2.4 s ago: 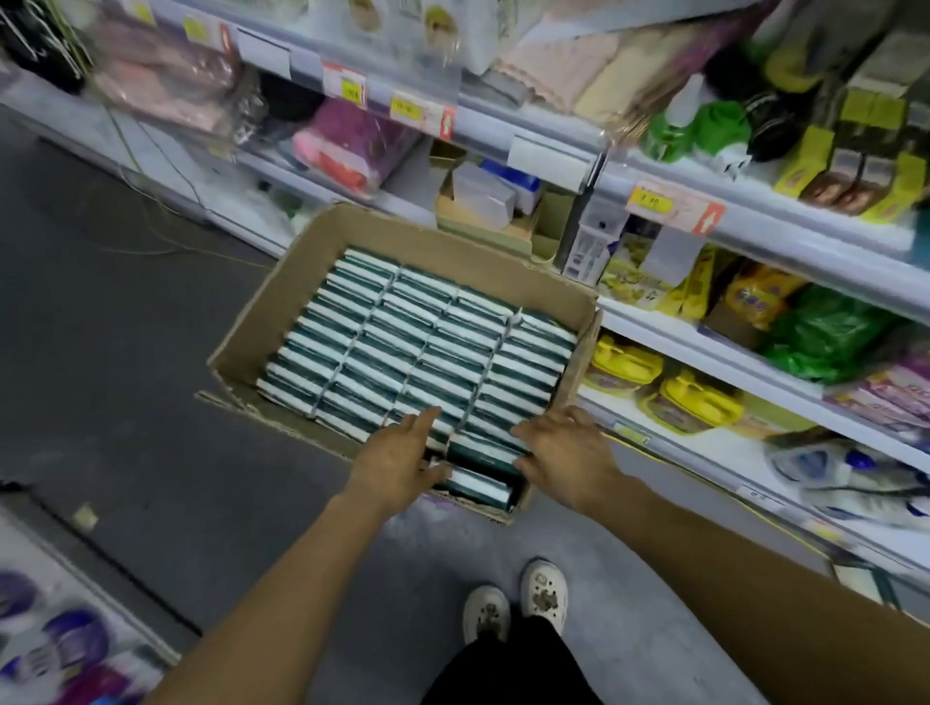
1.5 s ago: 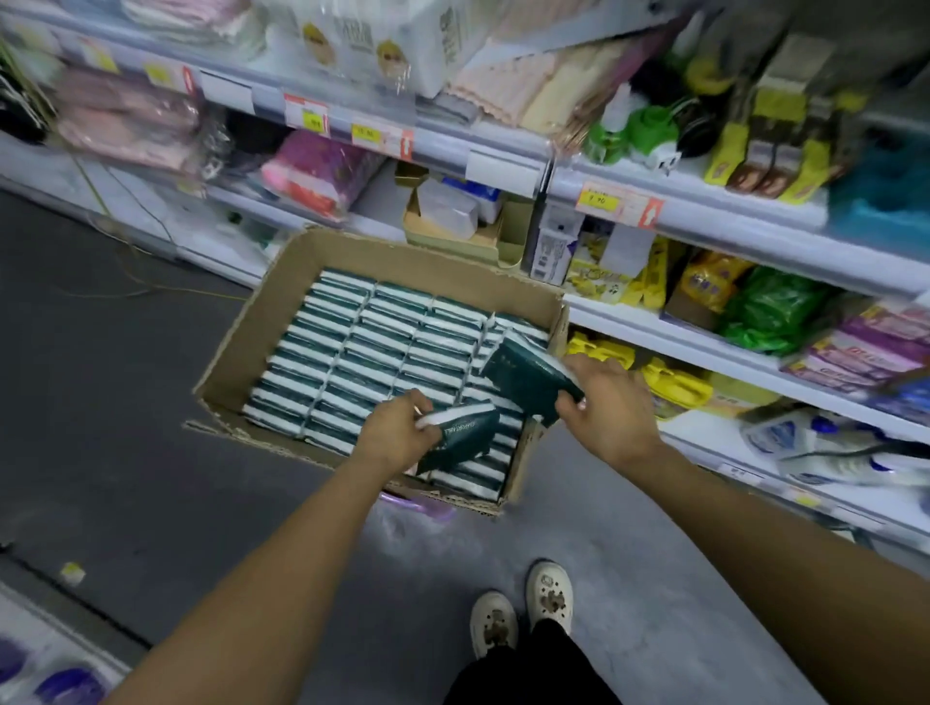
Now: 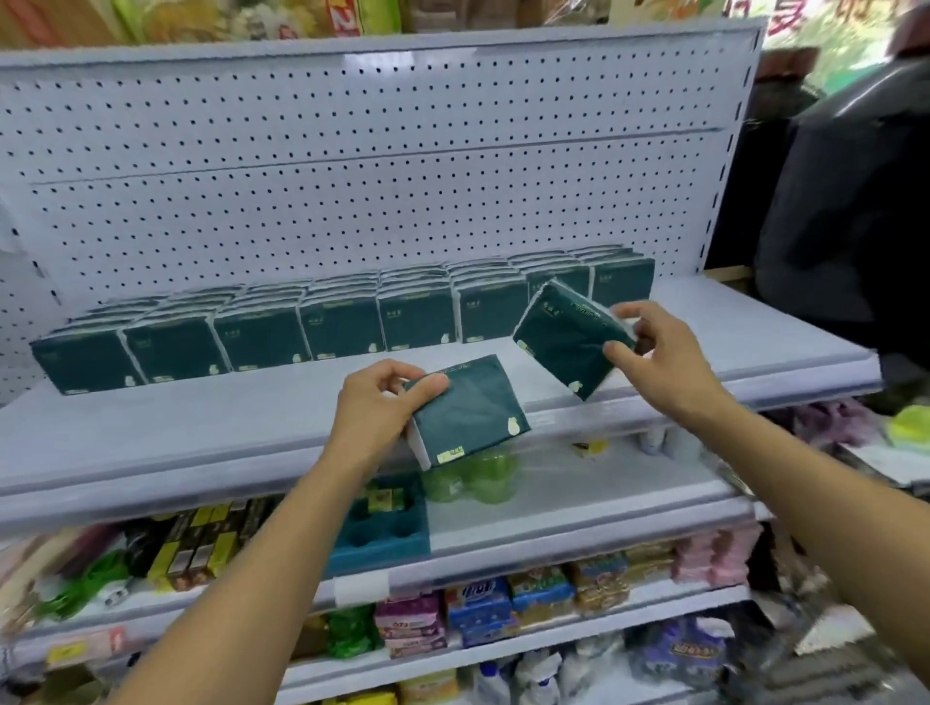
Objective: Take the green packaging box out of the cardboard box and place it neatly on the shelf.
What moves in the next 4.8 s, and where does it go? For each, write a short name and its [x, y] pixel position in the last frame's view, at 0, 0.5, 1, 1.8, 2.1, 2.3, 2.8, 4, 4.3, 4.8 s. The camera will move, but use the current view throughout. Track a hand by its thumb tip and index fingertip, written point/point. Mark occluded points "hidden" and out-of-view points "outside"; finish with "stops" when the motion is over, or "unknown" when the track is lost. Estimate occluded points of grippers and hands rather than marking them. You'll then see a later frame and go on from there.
green tissue pack: [571, 339] [585, 324] [563, 302] [571, 297] [571, 297] [571, 297] [571, 297] [571, 297] hidden hidden
green tissue pack: [465, 411] [525, 342] [535, 327] [615, 318] [640, 297] [629, 290] [625, 284] [651, 292] hidden hidden
left hand: [444, 376]/[430, 383] [509, 316]/[499, 326] [517, 308]/[507, 318] [565, 289]/[554, 272] [573, 297]/[561, 246] [562, 299]/[557, 251] [552, 312]/[548, 257] [412, 546]/[364, 476] outside/[55, 689] outside
right hand: [610, 342]/[609, 319] [603, 327]/[604, 294] [583, 300]/[577, 274] [613, 332]/[606, 298] [647, 303]/[644, 273] [633, 298]/[631, 266] [624, 297]/[623, 255] [452, 505]/[444, 445] [203, 703]/[209, 612] outside

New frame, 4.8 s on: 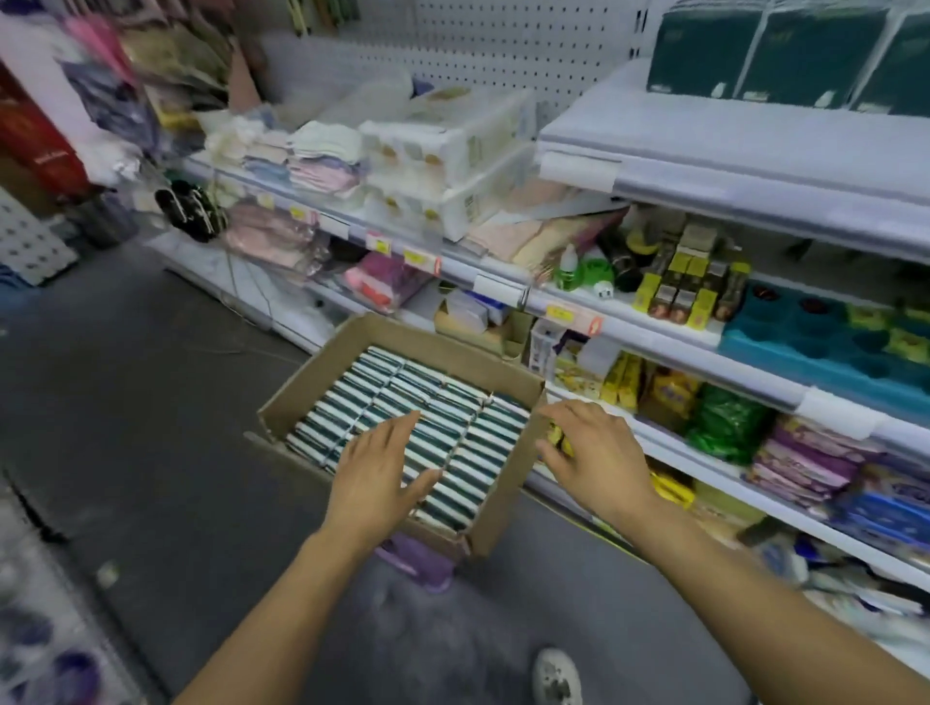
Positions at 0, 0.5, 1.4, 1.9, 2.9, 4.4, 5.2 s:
green tissue pack: [509, 406] [509, 406] [498, 402] [496, 388] [443, 299] [703, 80] [680, 63]
green tissue pack: [503, 419] [503, 419] [495, 414] [492, 400] [421, 338] [584, 103] [606, 85]
left hand: [441, 467]/[415, 412] [431, 421]/[419, 396] [483, 402]/[487, 403] [472, 399]/[474, 397] [421, 259]/[425, 303] [566, 72]/[550, 50] [588, 58]/[571, 39]
right hand: [539, 440]/[538, 412] [494, 398]/[493, 388] [512, 408]/[508, 406] [513, 396]/[506, 382] [456, 326]/[449, 325] [685, 55]/outside [682, 59]/[698, 5]

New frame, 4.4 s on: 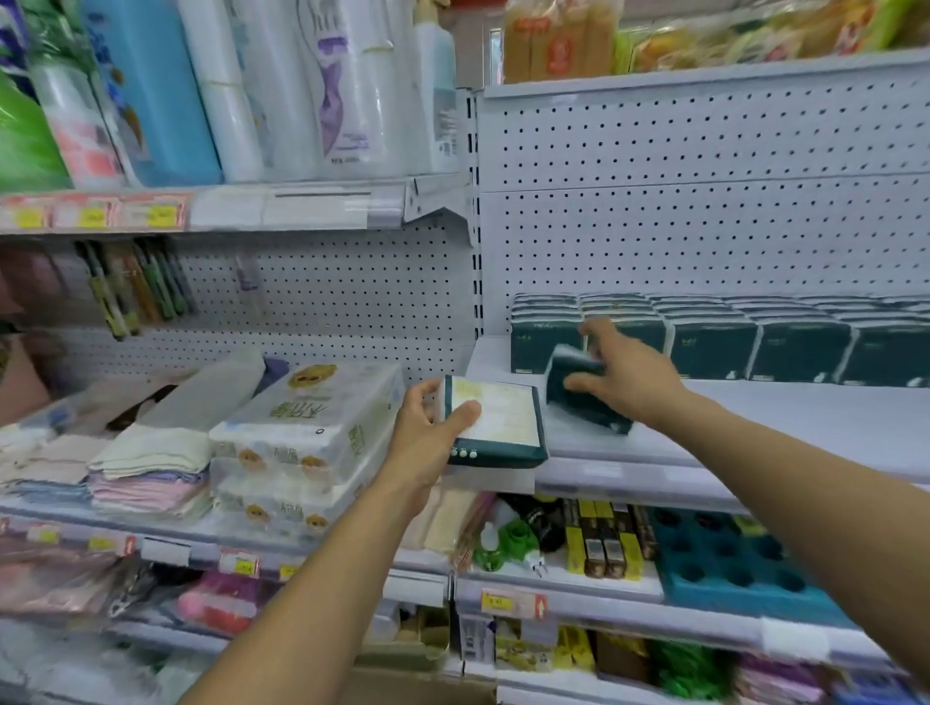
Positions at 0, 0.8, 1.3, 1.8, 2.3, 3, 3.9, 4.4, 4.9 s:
green tissue pack: [584, 390] [540, 357] [559, 334] [560, 344] [561, 353] [556, 355] [545, 356] stops
green tissue pack: [494, 423] [495, 391] [527, 359] [557, 360] [633, 386] [620, 358] stops
left hand: [472, 402]/[447, 379] [475, 372]/[452, 355] [455, 335]/[490, 354] [540, 352]/[523, 339] [561, 356]/[555, 324] [548, 365]/[546, 320] [501, 477]/[480, 412] outside/[345, 671] outside
right hand: [566, 376]/[582, 328] [542, 355]/[539, 318] [540, 371]/[540, 352] [572, 373]/[582, 346] [647, 384]/[647, 355] [631, 369]/[631, 331] [547, 474]/[555, 416] outside outside

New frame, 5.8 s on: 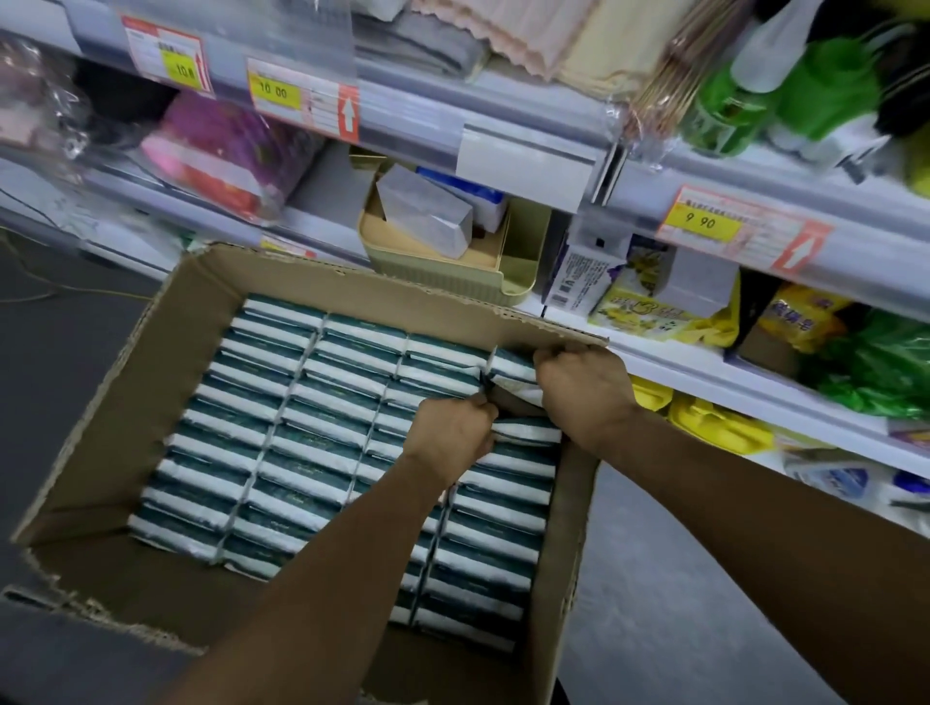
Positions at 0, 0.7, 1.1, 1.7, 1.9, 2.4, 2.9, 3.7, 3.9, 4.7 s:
green tissue pack: [517, 372] [578, 388] [753, 302] hidden hidden hidden hidden hidden hidden hidden
green tissue pack: [523, 429] [474, 413] [731, 675] hidden hidden hidden hidden hidden hidden hidden
left hand: [487, 429]/[483, 423] [439, 418]/[406, 438] [587, 387]/[570, 391] unknown
right hand: [557, 376]/[547, 347] [566, 421]/[602, 412] outside unknown

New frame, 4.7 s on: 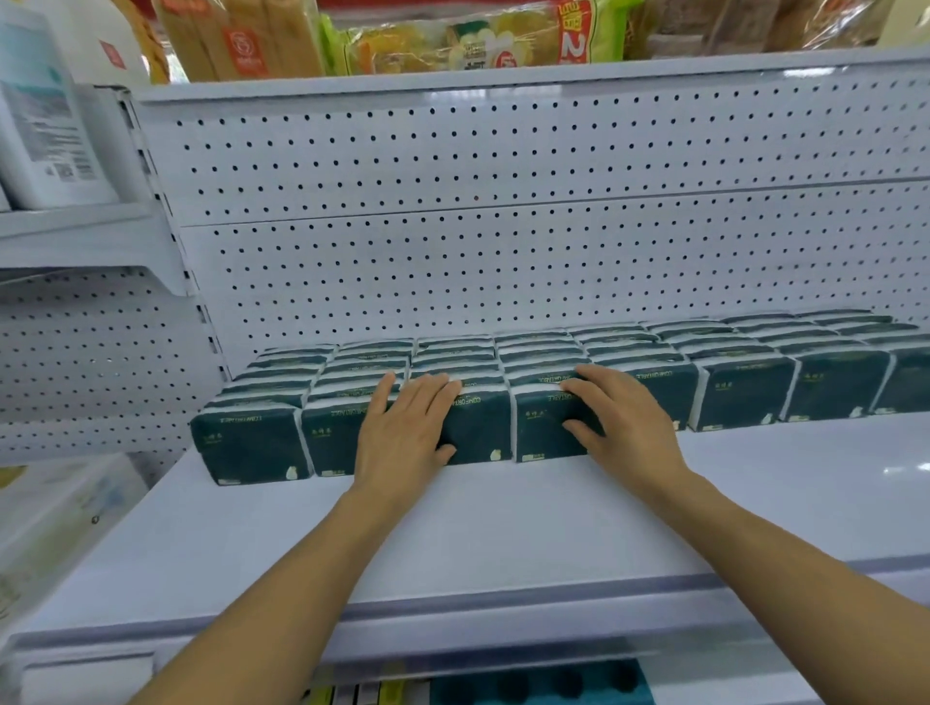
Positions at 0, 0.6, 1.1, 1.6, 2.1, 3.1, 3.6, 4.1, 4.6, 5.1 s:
green tissue pack: hidden hidden hidden outside outside outside outside outside outside [774, 512]
green tissue pack: hidden hidden hidden outside outside outside outside outside outside [582, 625]
left hand: [445, 454]/[447, 387] [469, 436]/[448, 364] outside/[321, 607] outside outside outside outside outside outside [481, 594]/[525, 584]
right hand: [572, 425]/[570, 385] [561, 434]/[567, 379] [432, 668]/[427, 576] outside outside outside outside outside outside [833, 545]/[836, 548]

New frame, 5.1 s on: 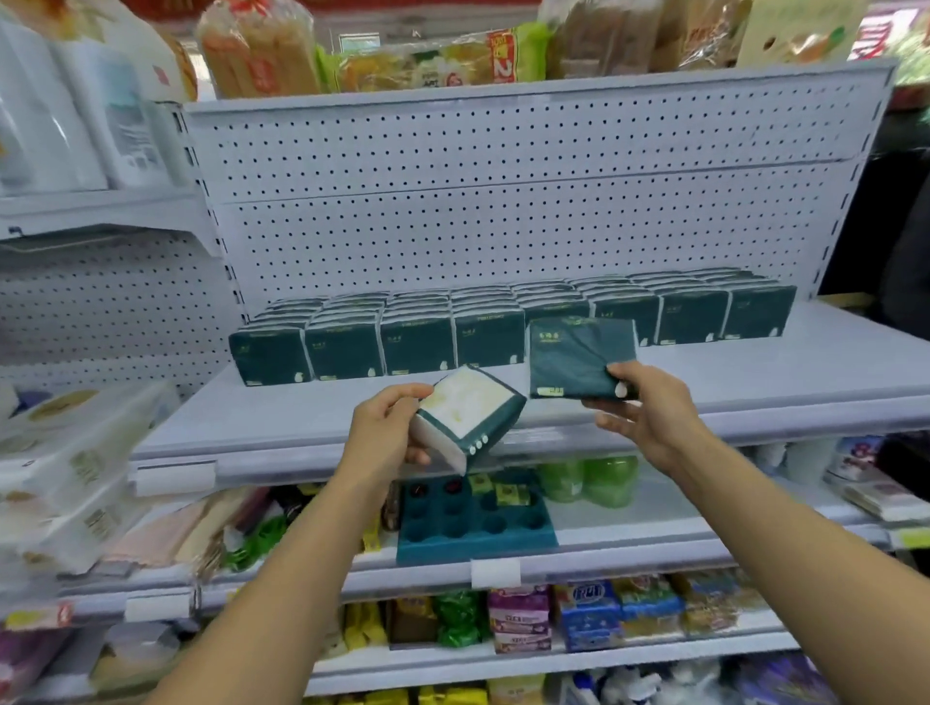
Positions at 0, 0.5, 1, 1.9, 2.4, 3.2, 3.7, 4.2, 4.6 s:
green tissue pack: [581, 358] [571, 339] [563, 335] [565, 331] stops
green tissue pack: [466, 417] [484, 374] [502, 352] [584, 310] [648, 358] [629, 325] stops
left hand: [409, 399]/[434, 394] [466, 353]/[462, 355] [483, 336]/[483, 331] [561, 317]/[554, 333] [647, 345]/[644, 331] [544, 362]/[547, 314] [556, 344]/[558, 297] [562, 359]/[554, 301] [494, 481]/[465, 426]
right hand: [607, 370]/[610, 373] [590, 343]/[601, 349] [585, 336]/[608, 323] [604, 325]/[602, 330] [643, 367]/[636, 318] [633, 338]/[635, 300] [617, 349]/[610, 304] [618, 342]/[622, 296] [525, 463]/[514, 408]

